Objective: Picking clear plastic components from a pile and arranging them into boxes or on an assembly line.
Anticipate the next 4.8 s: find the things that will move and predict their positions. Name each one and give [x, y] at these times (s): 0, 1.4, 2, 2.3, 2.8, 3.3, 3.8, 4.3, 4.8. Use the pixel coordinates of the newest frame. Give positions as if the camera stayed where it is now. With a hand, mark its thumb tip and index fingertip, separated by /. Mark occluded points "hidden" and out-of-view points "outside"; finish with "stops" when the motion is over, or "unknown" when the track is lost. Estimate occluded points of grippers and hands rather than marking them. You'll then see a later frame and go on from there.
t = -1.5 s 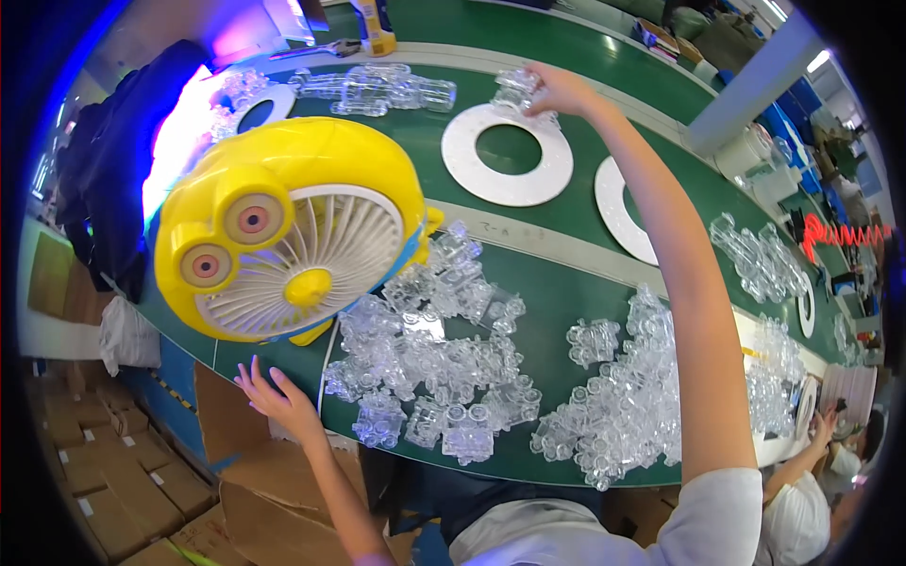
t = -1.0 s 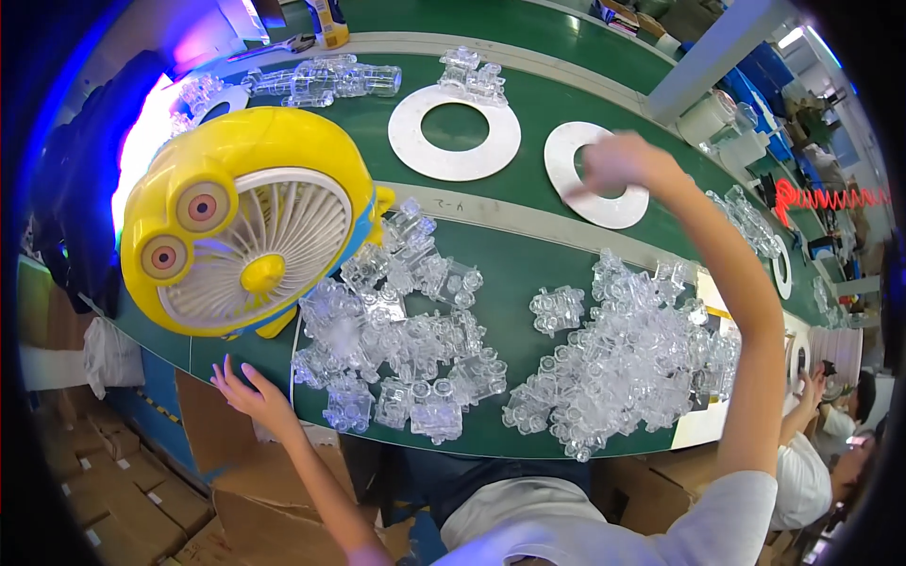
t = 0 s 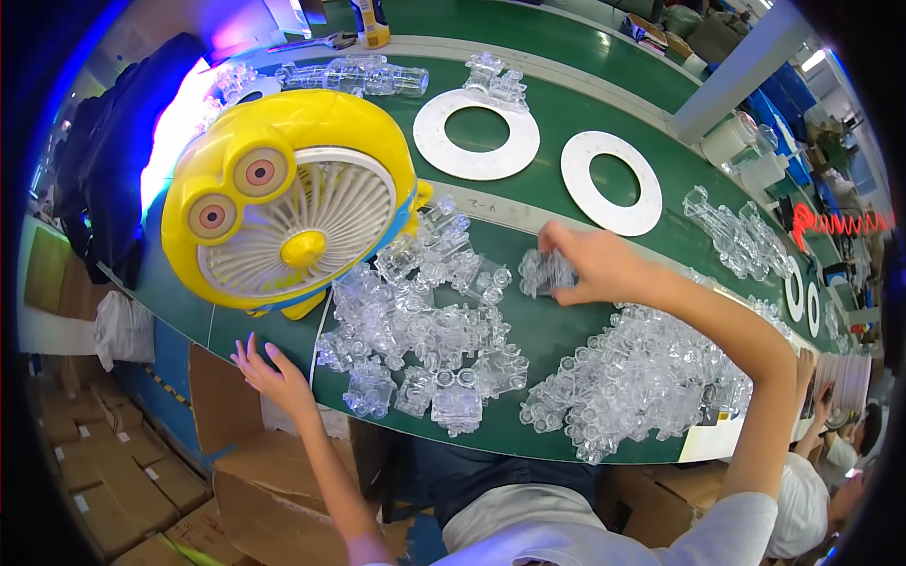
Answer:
clear plastic train carriage: [546, 272] [409, 84] [405, 82] [405, 82] [405, 82] [405, 82] hidden hidden hidden
clear plastic train carriage: [443, 224] [443, 224] [443, 220] [483, 208] [511, 205] [504, 211] [396, 103] [351, 116] [352, 125]
left hand: [268, 346]/[252, 335] [266, 350]/[252, 340] [268, 348]/[253, 337] [270, 347]/[255, 337] [269, 346]/[256, 336] [268, 348]/[246, 341] stops
right hand: [560, 289]/[551, 246] [407, 99]/[417, 76] [474, 221]/[443, 192] [512, 220]/[496, 187] [522, 220]/[498, 182] [501, 231]/[486, 197] [393, 126]/[385, 96] [354, 136]/[340, 113] [353, 135]/[338, 114]

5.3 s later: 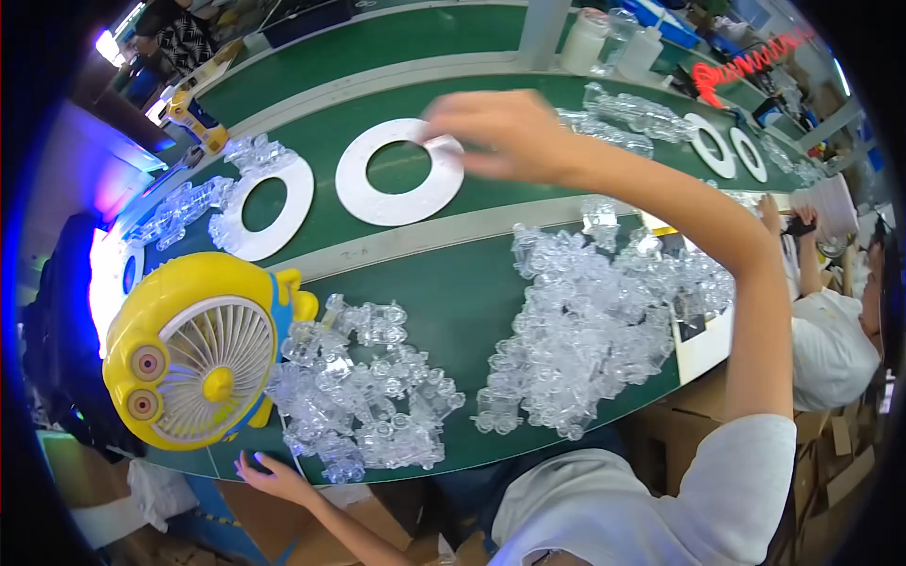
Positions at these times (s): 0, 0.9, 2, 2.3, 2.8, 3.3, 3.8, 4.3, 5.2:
clear plastic locomotive: hidden [704, 205] [435, 256] [423, 192] [410, 144] [404, 142] [398, 148] [387, 147] [371, 148]
right hand: [452, 157]/[428, 143] [718, 222]/[714, 186] [468, 269]/[411, 219] [441, 205]/[399, 140] [421, 148]/[389, 101] [416, 150]/[386, 111] [407, 152]/[377, 112] [391, 156]/[366, 115] [367, 161]/[349, 110]

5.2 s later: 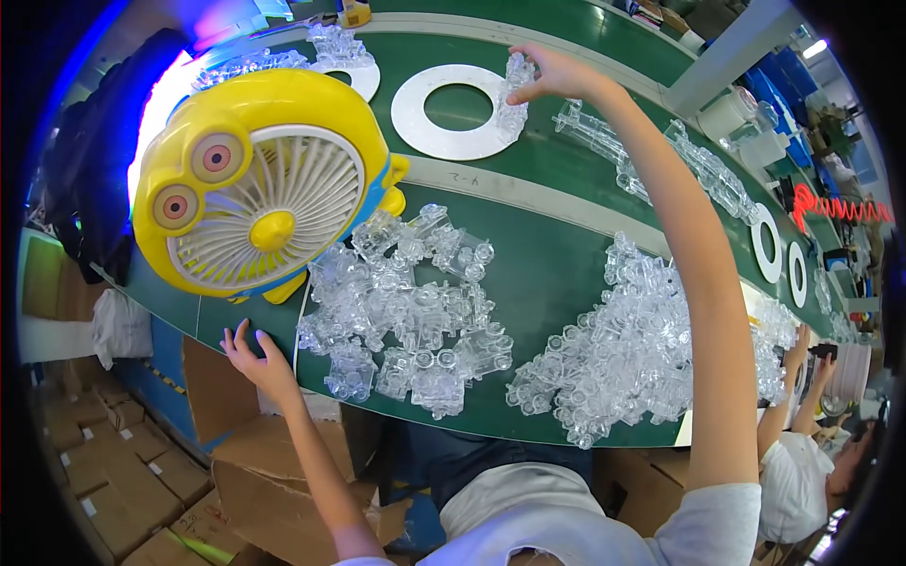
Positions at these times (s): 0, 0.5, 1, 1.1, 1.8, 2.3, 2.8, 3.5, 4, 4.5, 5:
clear plastic locomotive: [514, 93] [489, 89] stops
clear plastic train carriage: hidden [630, 263] [621, 254] [605, 238] [585, 191] [454, 47] [447, 56] [439, 60] [414, 47] stops
clear plastic train carriage: hidden hidden [623, 271] [613, 264] [580, 253] stops
clear plastic train carriage: [429, 231] [429, 231] [429, 231] [429, 231] [429, 231] [429, 231] [429, 231] [429, 231] [425, 236] [461, 182] [366, 48]
right hand: [510, 102]/[512, 51] [614, 257]/[632, 228] [604, 254]/[615, 225] [598, 253]/[603, 220] [591, 205]/[586, 170] [452, 51]/[445, 31] [451, 65]/[438, 46] [431, 51]/[420, 33] [451, 244]/[427, 209] [472, 187]/[451, 164] [371, 52]/[357, 36]

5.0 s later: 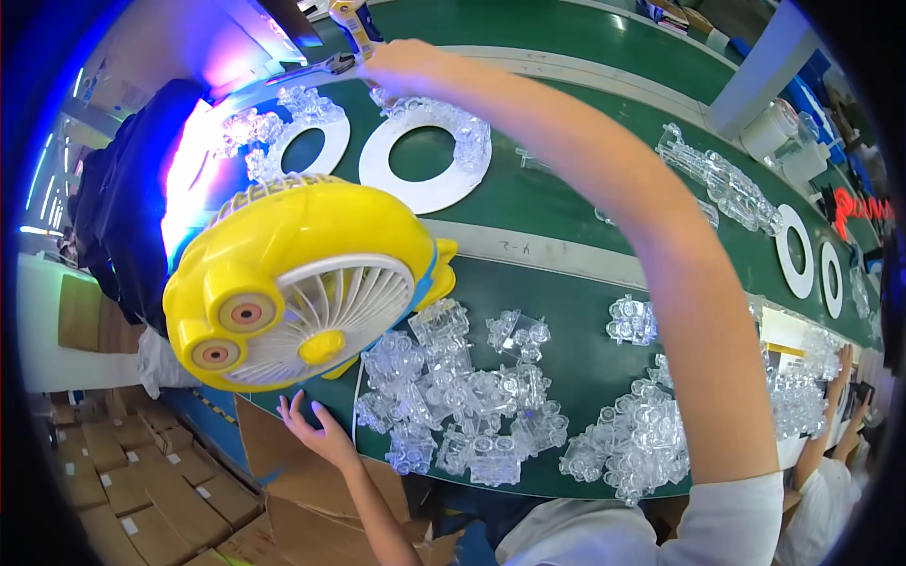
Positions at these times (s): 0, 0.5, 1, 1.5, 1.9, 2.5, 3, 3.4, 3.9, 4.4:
clear plastic train carriage: [440, 100] [440, 100] [440, 100] [417, 97] [405, 101] [411, 98] [411, 98] hidden hidden hidden
clear plastic train carriage: [386, 96] [371, 113] [366, 118] [364, 112] [364, 112] [364, 112] [364, 112] hidden hidden hidden
left hand: [313, 407]/[300, 395] [311, 409]/[299, 398] [313, 409]/[300, 398] [314, 405]/[299, 393] [314, 407]/[299, 396] [310, 402]/[296, 391] [293, 403]/[284, 393] [282, 399]/[270, 388] [287, 387]/[274, 377] [291, 380]/[279, 370]
right hand: [393, 101]/[374, 83] [379, 116]/[364, 102] [370, 113]/[354, 106] [437, 117]/[417, 90] [434, 110]/[417, 104] [602, 236]/[578, 178] [758, 531]/[755, 524] [773, 520]/[767, 514] [772, 507]/[767, 503] [830, 373]/[841, 360]

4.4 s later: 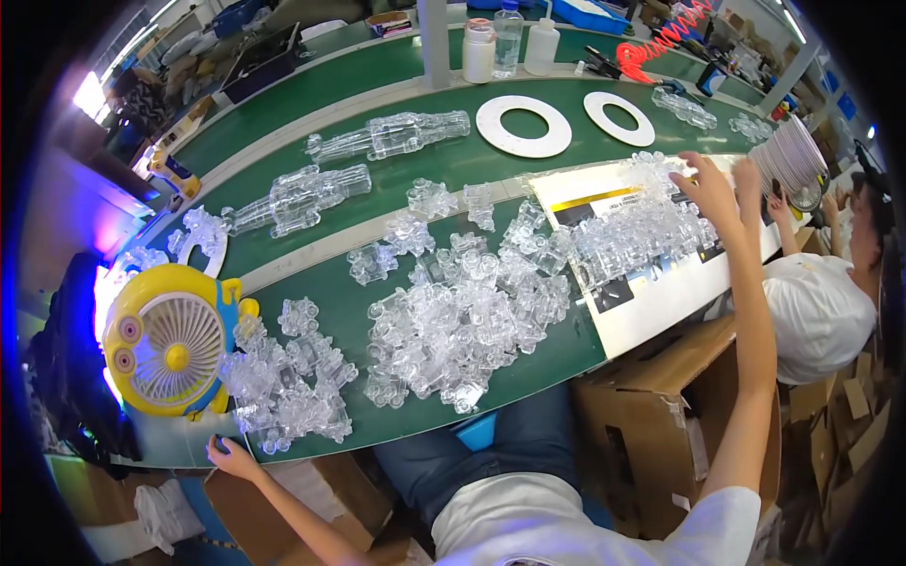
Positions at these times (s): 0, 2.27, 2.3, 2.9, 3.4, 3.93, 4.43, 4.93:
clear plastic locomotive: [660, 173] [485, 92] [485, 93] [478, 94] [469, 97] [454, 98] [412, 100] [412, 100]
clear plastic train carriage: [480, 205] [480, 205] [480, 205] [480, 205] [480, 205] [480, 205] [480, 205] [495, 182]
right hand: [679, 181]/[686, 161] [480, 84]/[497, 69] [479, 84]/[497, 69] [475, 89]/[487, 72] [474, 88]/[483, 78] [462, 89]/[473, 80] [467, 125]/[464, 106] [519, 185]/[510, 167]

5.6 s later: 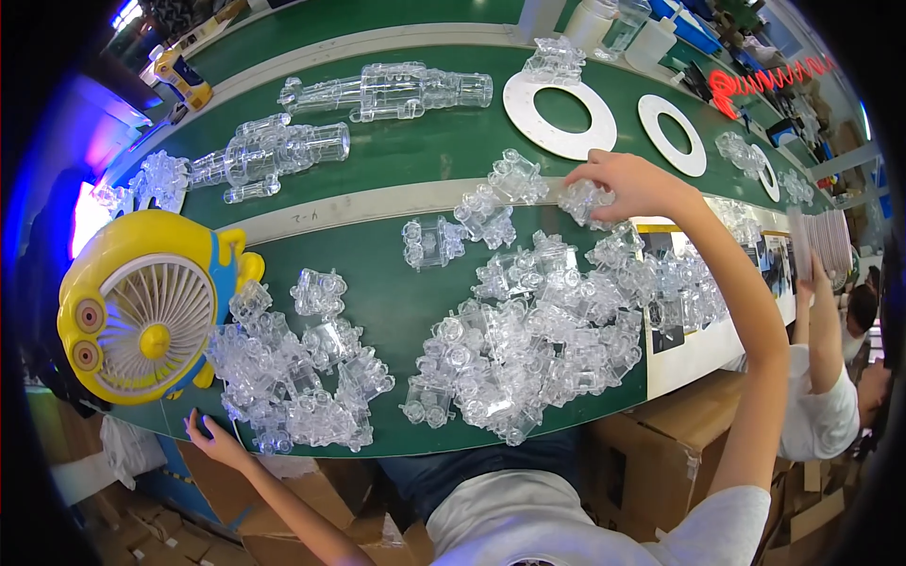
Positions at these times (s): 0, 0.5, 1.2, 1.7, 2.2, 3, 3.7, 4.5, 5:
clear plastic train carriage: [585, 201] [604, 191] [606, 196] [516, 65] [509, 76] [496, 77] [488, 75] [472, 72] [462, 72]
right hand: [603, 219]/[577, 184] [607, 207]/[594, 168] [610, 172]/[609, 167] [524, 43]/[529, 42] [520, 57]/[523, 58] [507, 54]/[510, 55] [482, 59]/[495, 52] [457, 84]/[462, 55] [450, 88]/[455, 58]

